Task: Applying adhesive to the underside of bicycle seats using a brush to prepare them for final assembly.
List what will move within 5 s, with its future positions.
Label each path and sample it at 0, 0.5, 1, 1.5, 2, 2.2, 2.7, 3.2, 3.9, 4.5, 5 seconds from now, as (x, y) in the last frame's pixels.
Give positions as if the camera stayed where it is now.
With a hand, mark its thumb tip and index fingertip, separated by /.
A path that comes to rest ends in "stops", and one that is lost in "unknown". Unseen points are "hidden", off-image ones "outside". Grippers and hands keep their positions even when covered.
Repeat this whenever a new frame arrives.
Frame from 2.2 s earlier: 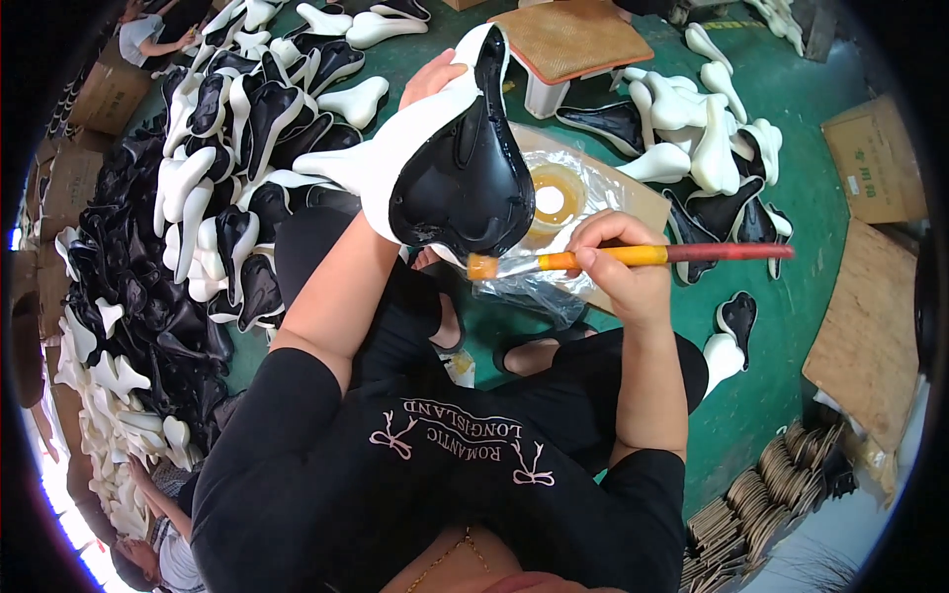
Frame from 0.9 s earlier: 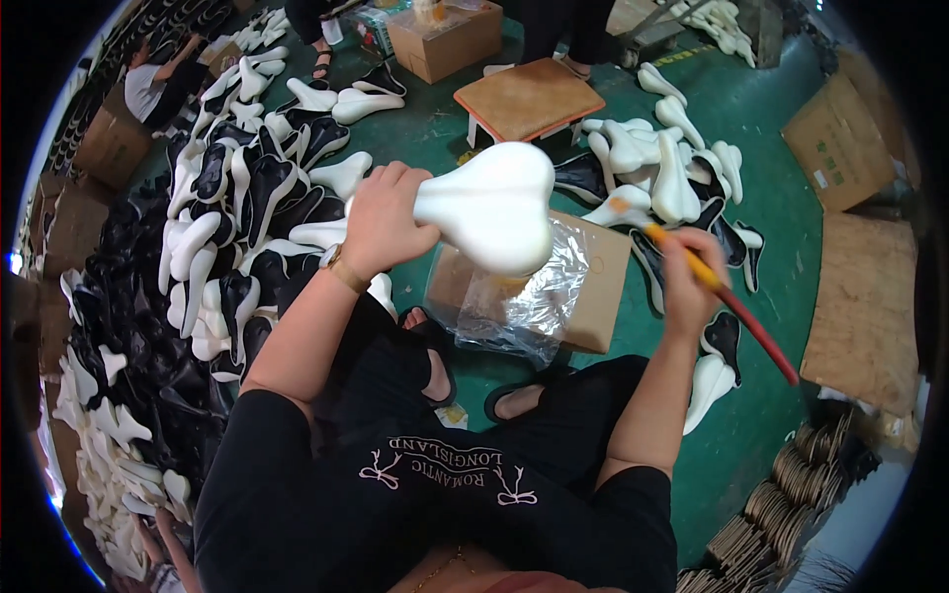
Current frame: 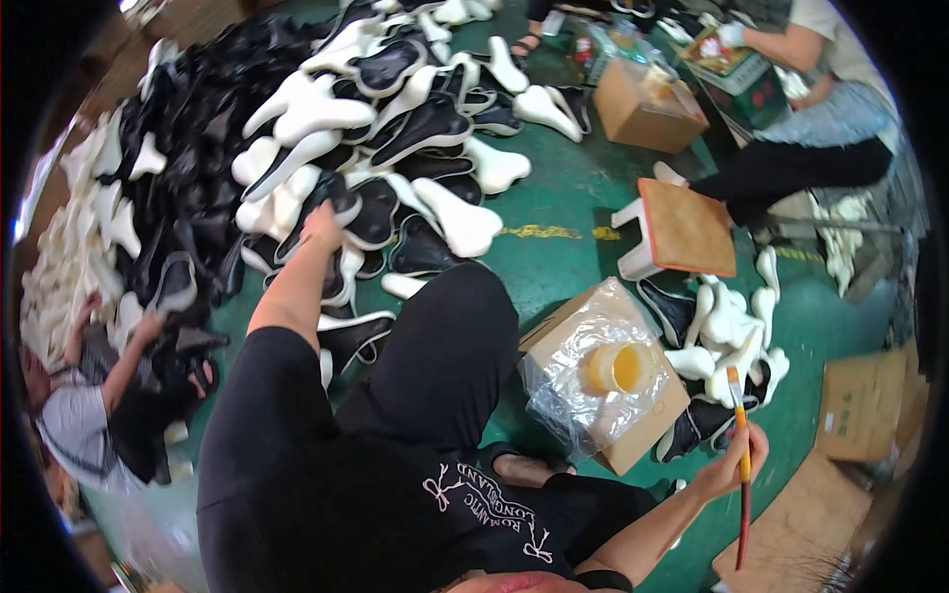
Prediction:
paintbrush with yellow and red handle: (743, 452) (733, 473) (726, 487) (718, 459) (691, 429) (666, 411) (707, 443) (707, 448) (715, 454) (713, 442) (702, 433)
white bicycle seat with black underside: (329, 200) (338, 201) (334, 203) (360, 231) (407, 283) (471, 279) (580, 396) (591, 379) (599, 372) (614, 357) (625, 349)
left hand: (351, 224)/(346, 203) (342, 225)/(347, 209) (326, 225)/(323, 216) (322, 253)/(323, 224) (384, 293)/(390, 288) (452, 332)/(468, 304) (567, 397)/(572, 378) (575, 386)/(587, 357) (563, 405)/(595, 347) (571, 408)/(610, 329) (606, 380)/(615, 313)
right hand: (749, 439)/(749, 436) (733, 441)/(736, 440) (726, 452)/(727, 451) (711, 425)/(714, 424) (666, 398)/(670, 396) (648, 388)/(653, 387) (691, 411)/(693, 408) (678, 421)/(683, 421) (686, 427)/(691, 426) (681, 412)/(681, 412) (677, 402)/(678, 401)

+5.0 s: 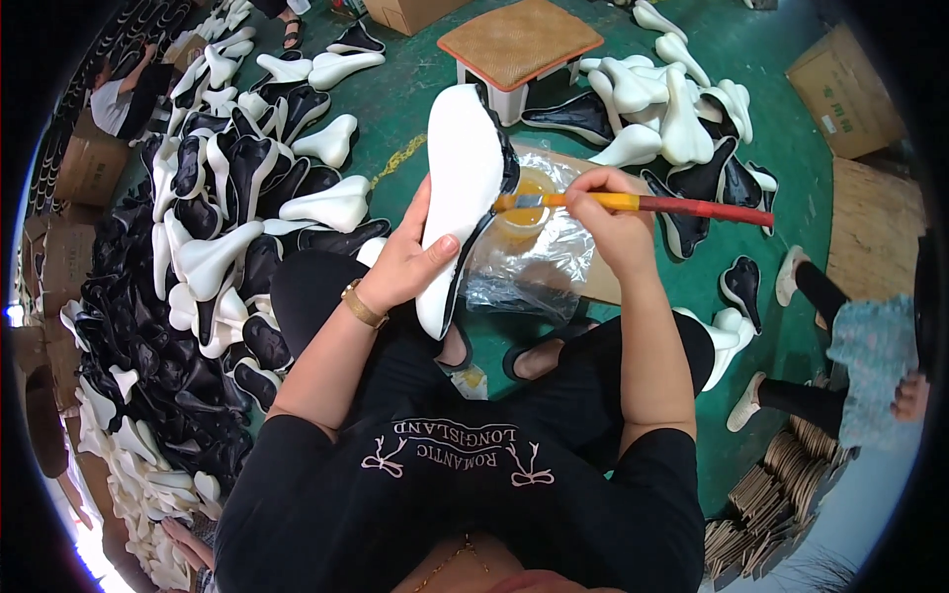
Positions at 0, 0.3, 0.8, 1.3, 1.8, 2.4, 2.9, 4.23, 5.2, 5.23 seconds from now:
paintbrush with yellow and red handle: (635, 203) (601, 264) (605, 282) (621, 199) (647, 206) (649, 192) (629, 204) (634, 203) (654, 207) (675, 206)
white bicycle seat with black underside: (464, 196) (471, 183) (468, 153) (334, 212) (378, 255) (424, 260) (438, 246) (415, 153) hidden hidden
left hand: (459, 239)/(435, 174) (466, 221)/(443, 160) (451, 170)/(441, 132) (380, 210)/(415, 180) (500, 248)/(507, 197) (468, 230)/(482, 186) (469, 202)/(477, 163) (388, 165)/(372, 128) unknown
right hand: (572, 195)/(574, 192) (528, 255)/(532, 250) (528, 279)/(530, 274) (564, 200)/(570, 197) (576, 200)/(584, 196) (581, 188)/(584, 186) (578, 209)/(582, 206) (577, 198)/(584, 193) (606, 188)/(612, 187) (617, 187)/(624, 186)

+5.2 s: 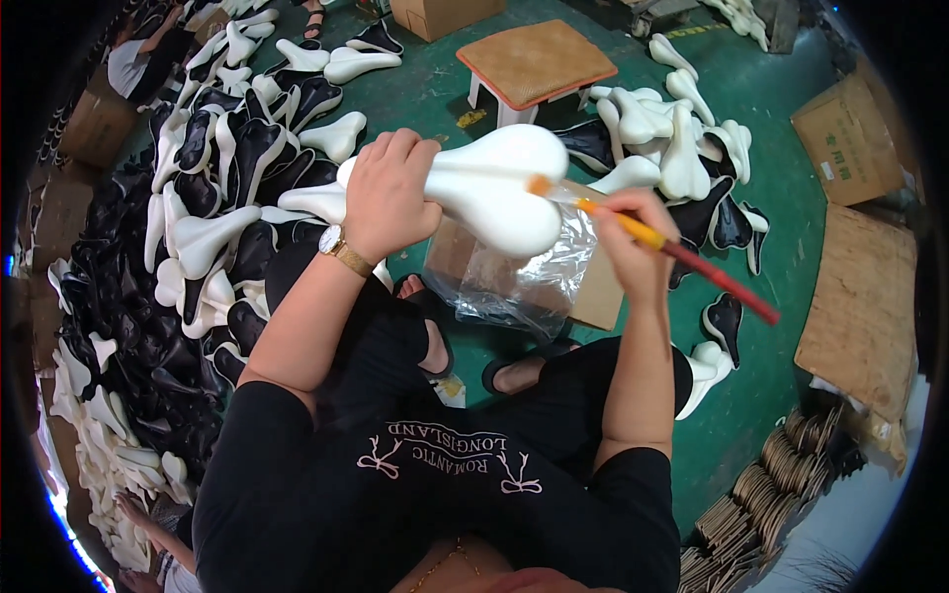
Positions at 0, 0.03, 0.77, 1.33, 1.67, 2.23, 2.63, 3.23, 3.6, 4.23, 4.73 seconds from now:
paintbrush with yellow and red handle: (649, 237) (669, 238) (811, 333) (742, 224) (708, 196) (690, 203) (657, 220) (635, 220) (644, 232) (641, 233) (632, 219)
white bicycle seat with black underside: hidden hidden (723, 115) (707, 148) stops
white bicycle seat with black underside: hidden hidden hidden (228, 297) (225, 304) (248, 278) (222, 249) (450, 284) (451, 270) (451, 250) (459, 221)
right hand: (606, 214)/(612, 214) (617, 215)/(624, 215) (815, 299)/(813, 296) (724, 203)/(725, 194) (692, 181)/(689, 169) (681, 191)/(678, 180) (619, 208)/(623, 199) (580, 210)/(583, 204) (588, 219)/(591, 217) (583, 238)/(586, 233) (573, 216)/(576, 215)

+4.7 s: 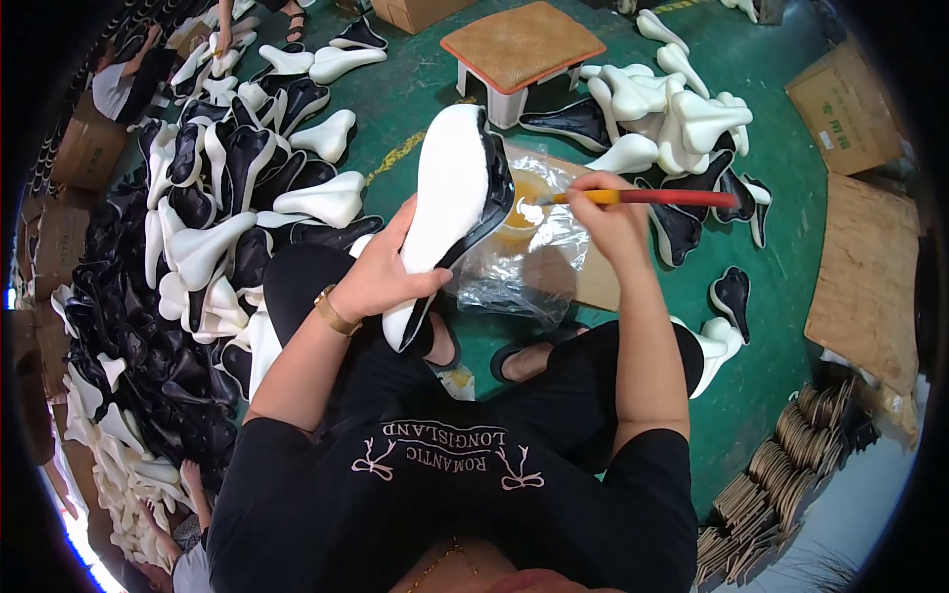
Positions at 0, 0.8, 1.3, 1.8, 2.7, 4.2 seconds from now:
paintbrush with yellow and red handle: (630, 196) (599, 258) (591, 264) (606, 198) (627, 201) (596, 257)
white bicycle seat with black underside: (451, 211) (466, 191) (462, 160) (356, 197) (415, 273) (433, 198)
left hand: (444, 281)/(434, 194) (477, 238)/(453, 164) (442, 165)/(443, 135) (416, 204)/(424, 170) (466, 230)/(483, 193) (444, 143)/(434, 109)
right hand: (569, 196)/(573, 195) (523, 251)/(528, 246) (520, 274)/(523, 268) (557, 201)/(562, 198) (577, 199)/(576, 201) (525, 274)/(530, 267)

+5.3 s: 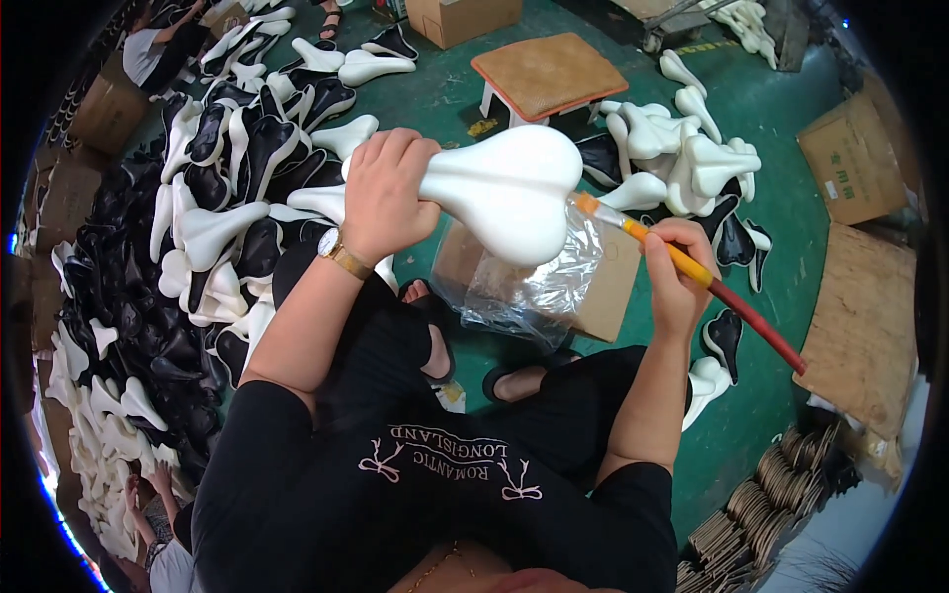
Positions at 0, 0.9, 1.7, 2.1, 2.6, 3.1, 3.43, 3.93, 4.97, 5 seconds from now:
paintbrush with yellow and red handle: (690, 267) (761, 265) (577, 266) (596, 315) (651, 272) (609, 245) (631, 263) (647, 266) (597, 323) (593, 326)
white bicycle seat with black underside: (482, 188) (674, 273) stops
white bicycle seat with black underside: hidden hidden (228, 212) (436, 200) (474, 258) (452, 283) (459, 273) (456, 248) (496, 204) (493, 201)
left hand: (421, 190)/(437, 152) (326, 162)/(319, 146) (241, 251)/(250, 237) (412, 304)/(417, 235) (377, 348)/(443, 282) (407, 266)/(431, 300) (423, 264)/(441, 293) (418, 273)/(446, 240) (478, 219)/(488, 191) (478, 214)/(489, 189)
right hand: (644, 239)/(652, 237) (767, 253)/(767, 248) (533, 203)/(528, 184) (507, 235)/(532, 170) (623, 227)/(596, 212) (568, 235)/(567, 228) (586, 242)/(584, 233) (593, 260)/(586, 252) (539, 300)/(532, 292) (534, 308)/(527, 299)

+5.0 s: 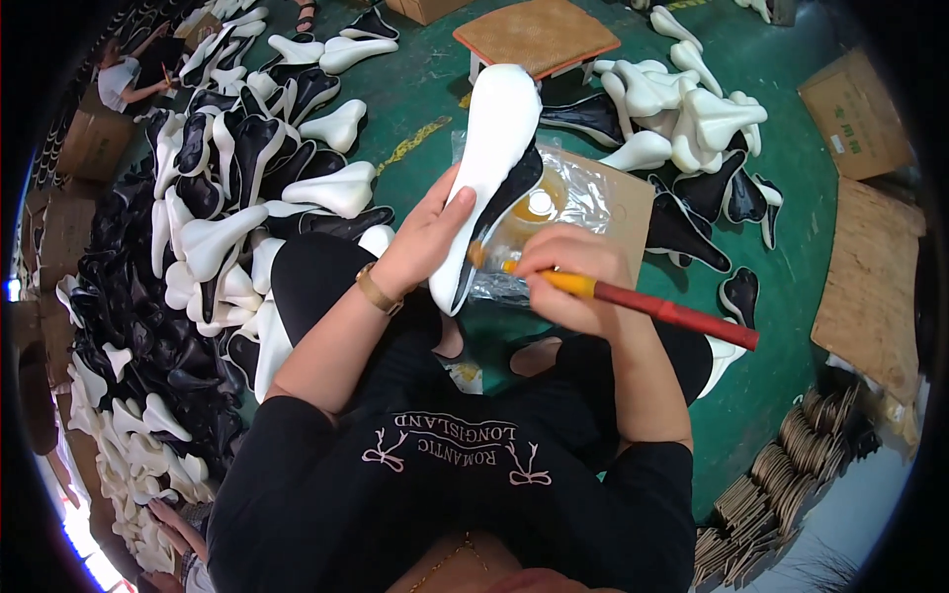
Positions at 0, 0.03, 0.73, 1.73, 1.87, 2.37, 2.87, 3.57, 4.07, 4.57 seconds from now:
paintbrush with yellow and red handle: (608, 294) (604, 297) (614, 293) (643, 227) (625, 255) (625, 274) (624, 213) (653, 210) (654, 214) (626, 205)
white bicycle seat with black underside: (491, 175) (487, 173) (497, 161) (505, 155) (503, 157) (488, 138) (355, 189) (421, 269) (439, 270) (446, 254)
left hand: (472, 193)/(481, 163) (472, 188)/(482, 160) (478, 179)/(484, 148) (485, 177)/(485, 145) (487, 176)/(486, 144) (467, 147)/(480, 125) (386, 150)/(416, 125) (483, 224)/(496, 180) (482, 225)/(502, 183) (478, 207)/(491, 162)
right hand: (545, 273)/(536, 266) (540, 282)/(531, 274) (559, 256)/(552, 246) (587, 202)/(583, 194) (567, 228)/(560, 219) (550, 274)/(541, 271) (569, 202)/(570, 195) (598, 188)/(599, 187) (594, 197)/(593, 197) (568, 198)/(571, 196)

